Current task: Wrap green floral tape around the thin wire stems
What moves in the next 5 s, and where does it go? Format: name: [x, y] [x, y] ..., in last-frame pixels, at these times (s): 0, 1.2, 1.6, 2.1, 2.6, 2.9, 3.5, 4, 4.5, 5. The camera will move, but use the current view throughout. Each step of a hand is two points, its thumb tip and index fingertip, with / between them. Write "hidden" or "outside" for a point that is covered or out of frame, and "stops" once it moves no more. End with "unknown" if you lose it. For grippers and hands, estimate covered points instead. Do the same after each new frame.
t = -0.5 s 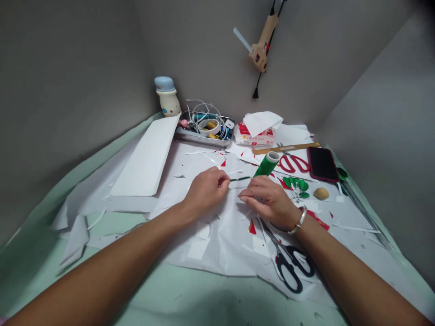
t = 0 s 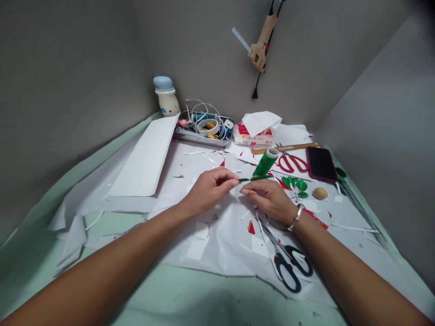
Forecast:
green-wrapped wire stem: [250, 178] [239, 184] [253, 180] [250, 206] [236, 169] [251, 208] [237, 180] [246, 177] [251, 208] [237, 173]
left hand: [237, 182]/[239, 185] [229, 187]/[232, 191] [240, 184]/[242, 187] [237, 202]/[242, 206] [226, 175]/[227, 178] [238, 204]/[243, 208] [226, 182]/[228, 186] [235, 179]/[238, 182] [239, 202]/[243, 205] [225, 177]/[228, 180]
right hand: [245, 192]/[242, 195] [246, 194]/[241, 194] [248, 188]/[243, 191] [251, 189]/[245, 189] [241, 199]/[237, 200] [251, 187]/[245, 187] [243, 197]/[238, 197] [245, 191]/[242, 194] [251, 185]/[247, 188] [241, 200]/[237, 201]

